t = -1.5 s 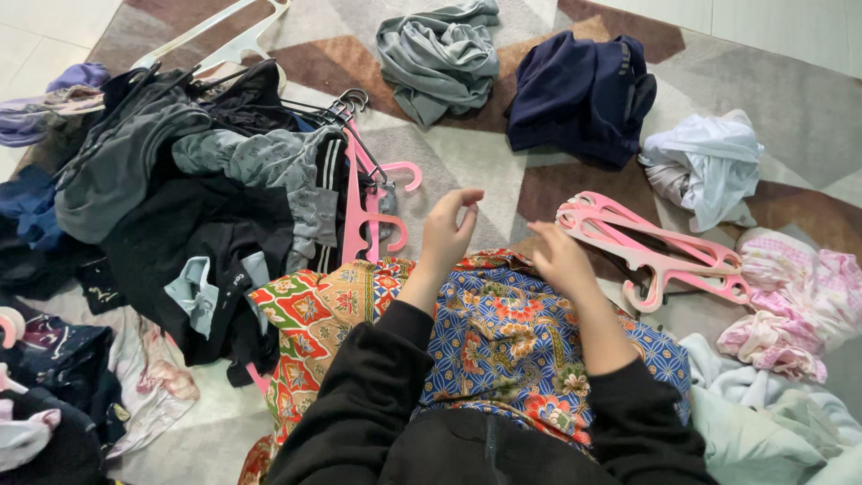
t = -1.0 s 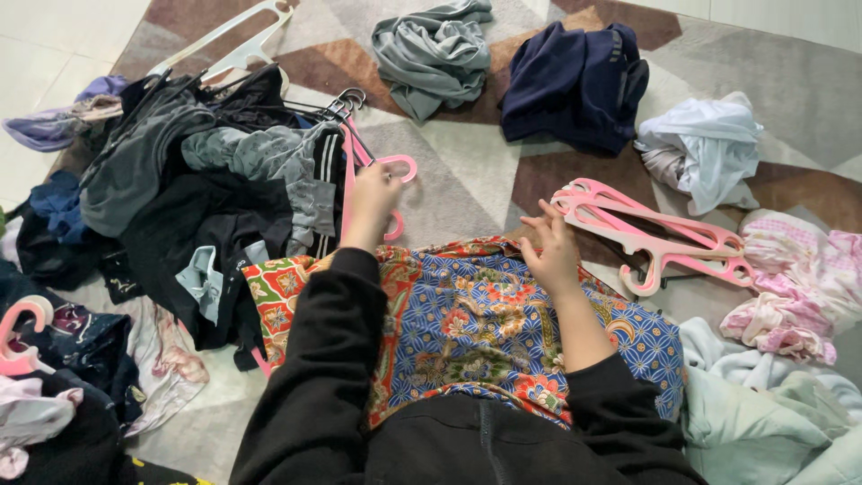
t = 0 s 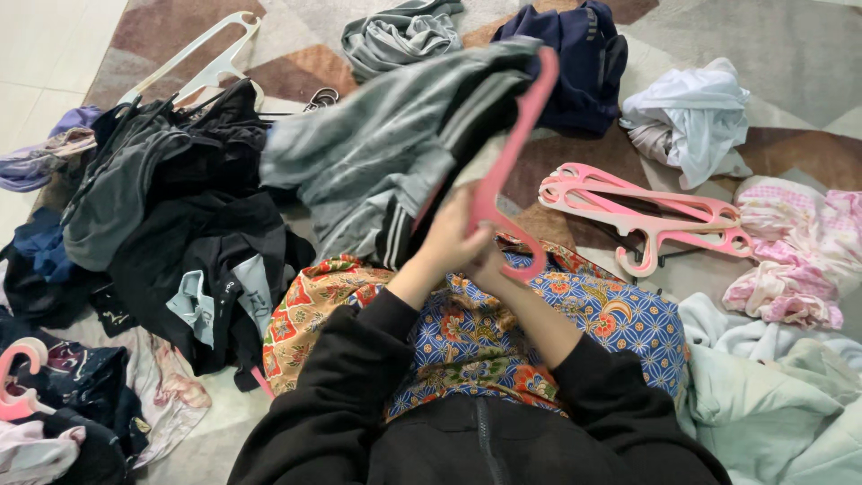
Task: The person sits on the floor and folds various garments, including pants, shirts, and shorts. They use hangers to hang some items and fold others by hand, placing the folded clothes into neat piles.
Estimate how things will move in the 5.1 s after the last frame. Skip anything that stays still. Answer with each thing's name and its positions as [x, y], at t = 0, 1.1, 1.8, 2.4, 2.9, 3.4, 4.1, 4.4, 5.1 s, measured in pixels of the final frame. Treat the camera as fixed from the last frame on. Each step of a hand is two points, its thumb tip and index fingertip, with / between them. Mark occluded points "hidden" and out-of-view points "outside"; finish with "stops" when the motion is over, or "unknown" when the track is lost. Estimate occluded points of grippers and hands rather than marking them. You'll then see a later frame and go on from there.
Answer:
grey patterned pants with striped waistband: [384, 141] [423, 224] [430, 220] [404, 212] [409, 214] [435, 238] [428, 229] [439, 232] [440, 234]
pink plastic hanger: [496, 182] [475, 203] [443, 182] [429, 211] [428, 214] [459, 205] [453, 243] [486, 212] [474, 219]
left hand: [491, 219]/[478, 178] [381, 136]/[377, 135] [400, 170]/[394, 171] [336, 149]/[341, 156] [367, 143]/[366, 149] [436, 181]/[427, 167] [409, 170]/[404, 167] [411, 178]/[405, 174] [439, 185]/[433, 166]
right hand: [457, 241]/[457, 208] [506, 245]/[496, 222] [449, 199]/[442, 156] [440, 216]/[426, 176] [450, 219]/[428, 191] [466, 190]/[453, 174] [457, 243]/[444, 232] [485, 206]/[477, 191] [495, 213]/[490, 193]

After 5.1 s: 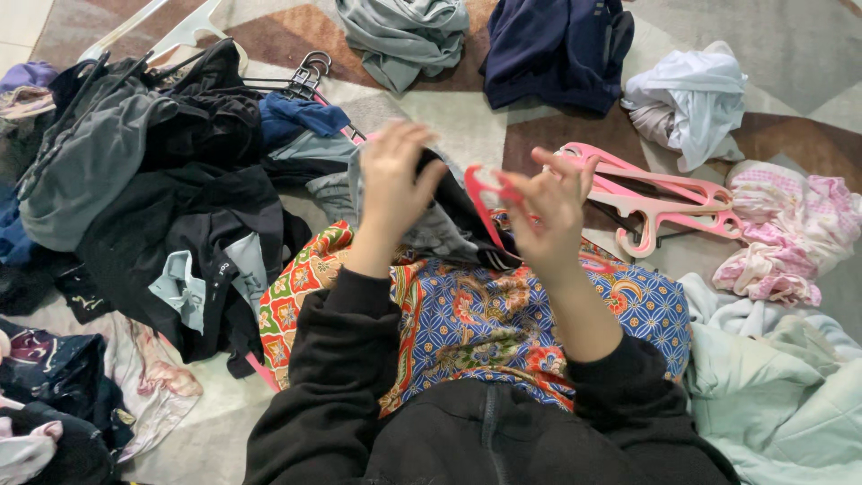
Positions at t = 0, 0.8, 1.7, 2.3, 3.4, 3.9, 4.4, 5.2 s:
grey patterned pants with striped waistband: [442, 218] [424, 209] [404, 192] [388, 190] [384, 191] [392, 198] [393, 194] [436, 208]
pink plastic hanger: [492, 205] [458, 151] [391, 159] [375, 171] [361, 171] [382, 173] [387, 172] [345, 177]
left hand: [440, 166]/[434, 146] [409, 149]/[410, 145] [506, 232]/[518, 213] [476, 200]/[467, 196] [464, 191]/[441, 196] [483, 216]/[463, 211] [487, 213]/[465, 208] [442, 160]/[422, 171]
right hand: [501, 197]/[498, 176] [521, 240]/[528, 210] [514, 216]/[512, 205] [497, 229]/[504, 201] [510, 223]/[513, 210] [500, 229]/[498, 207] [505, 227]/[511, 215] [508, 223]/[511, 213]

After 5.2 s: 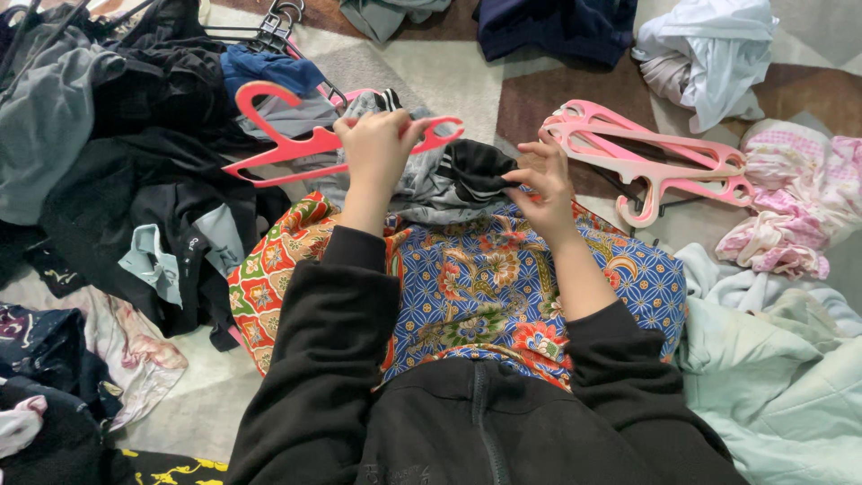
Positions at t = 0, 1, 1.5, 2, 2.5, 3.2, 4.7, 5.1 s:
grey patterned pants with striped waistband: [424, 178] [402, 164] [402, 164] [402, 164] [402, 164] [414, 174] [532, 78] [501, 158]
pink plastic hanger: [323, 145] [505, 216] [615, 120] [650, 142] [652, 159] [669, 192] stops
left hand: [431, 123]/[410, 136] [522, 303]/[509, 292] [494, 176]/[505, 165] [461, 149]/[463, 132] [457, 147]/[458, 130] [415, 176]/[417, 147] outside [349, 52]/[352, 21]
right hand: [505, 191]/[507, 181] [571, 172]/[549, 170] [674, 166]/[665, 152] [678, 177]/[678, 171] [641, 210]/[640, 200] [477, 226]/[494, 177] outside [685, 63]/[651, 48]

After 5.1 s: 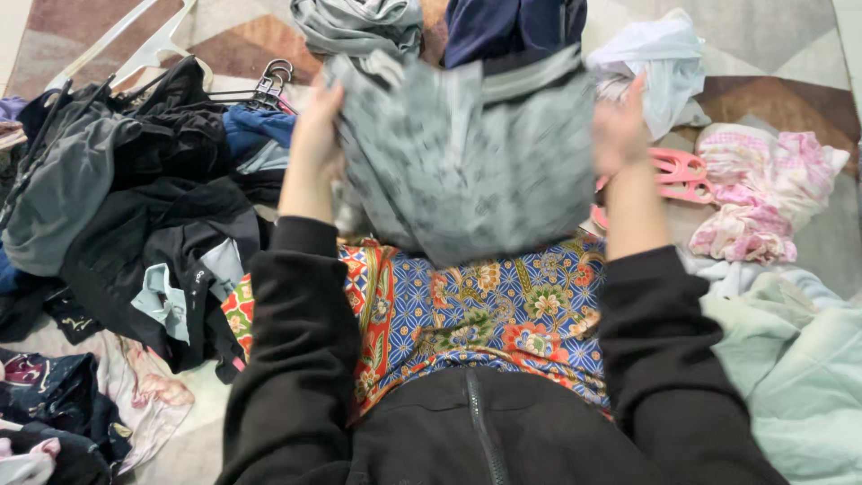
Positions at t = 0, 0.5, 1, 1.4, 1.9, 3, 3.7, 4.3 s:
grey patterned pants with striped waistband: [465, 159] [451, 197] [453, 207] [501, 47] [475, 164] [480, 194] [482, 171] [440, 205]
left hand: [339, 92]/[340, 67] [362, 133]/[380, 138] [383, 150]/[376, 147] [282, 58]/[280, 35] [404, 224]/[404, 207] [393, 275]/[399, 265] [477, 259]/[494, 240] [388, 183]/[391, 163]
right hand: [634, 79]/[604, 71] [598, 136]/[554, 139] [545, 170]/[544, 161] [729, 85]/[743, 56] [550, 226]/[539, 192] [577, 263]/[564, 246] [496, 218]/[494, 201] [514, 230]/[503, 175]

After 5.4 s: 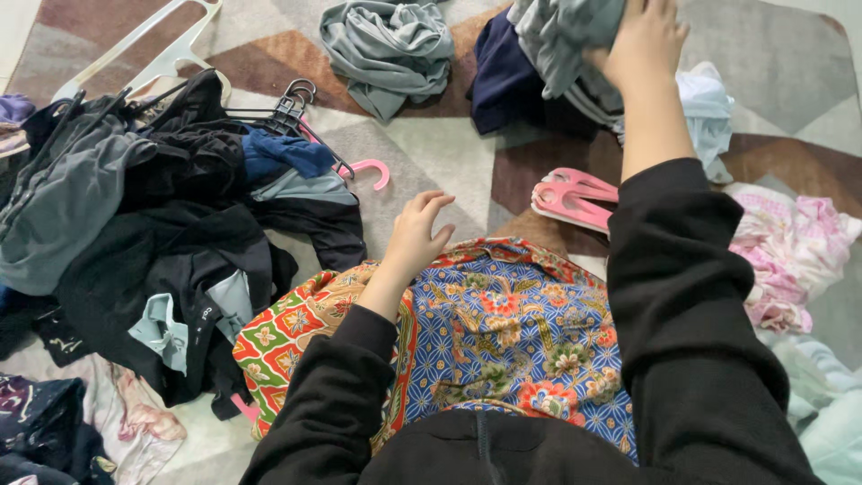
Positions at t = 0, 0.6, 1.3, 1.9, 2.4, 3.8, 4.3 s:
grey patterned pants with striped waistband: [568, 47] [576, 84] stops
black trousers with pale blue lining: [168, 283] [168, 283] [168, 283] [151, 303] [272, 275] [486, 194] [494, 194]
left hand: [451, 229]/[451, 199] [449, 226]/[447, 196] [338, 202]/[314, 172] [228, 225]/[218, 224] [483, 260]/[490, 245] [468, 262]/[465, 225] [438, 264]/[441, 224]
right hand: [592, 52]/outside [513, 250]/[531, 197] [483, 274]/[514, 213] [417, 274]/[415, 219] [370, 232]/[382, 162] [559, 257]/[570, 215] [606, 211]/[615, 202]

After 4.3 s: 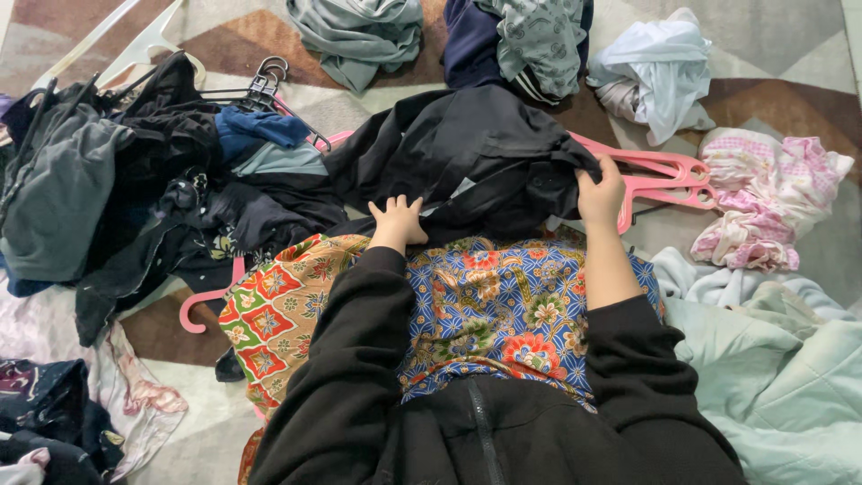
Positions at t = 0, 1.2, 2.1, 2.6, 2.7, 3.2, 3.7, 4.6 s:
black trousers with pale blue lining: [465, 159] [487, 155] [458, 228] [393, 157] [391, 155] [441, 168] [438, 175] [423, 181]
left hand: [418, 237]/[420, 197] [397, 143]/[380, 110] [420, 223]/[413, 224] [303, 27]/[315, 4] [287, 22]/outside [278, 113]/[278, 97] [384, 235]/[394, 168] [388, 172]/[397, 145]
right hand: [576, 169]/[584, 159] [500, 150]/[489, 124] [540, 193]/[546, 192] [459, 225]/[476, 199] [463, 240]/[479, 203] [617, 137]/[623, 116] [498, 218]/[517, 133] [469, 216]/[486, 155]

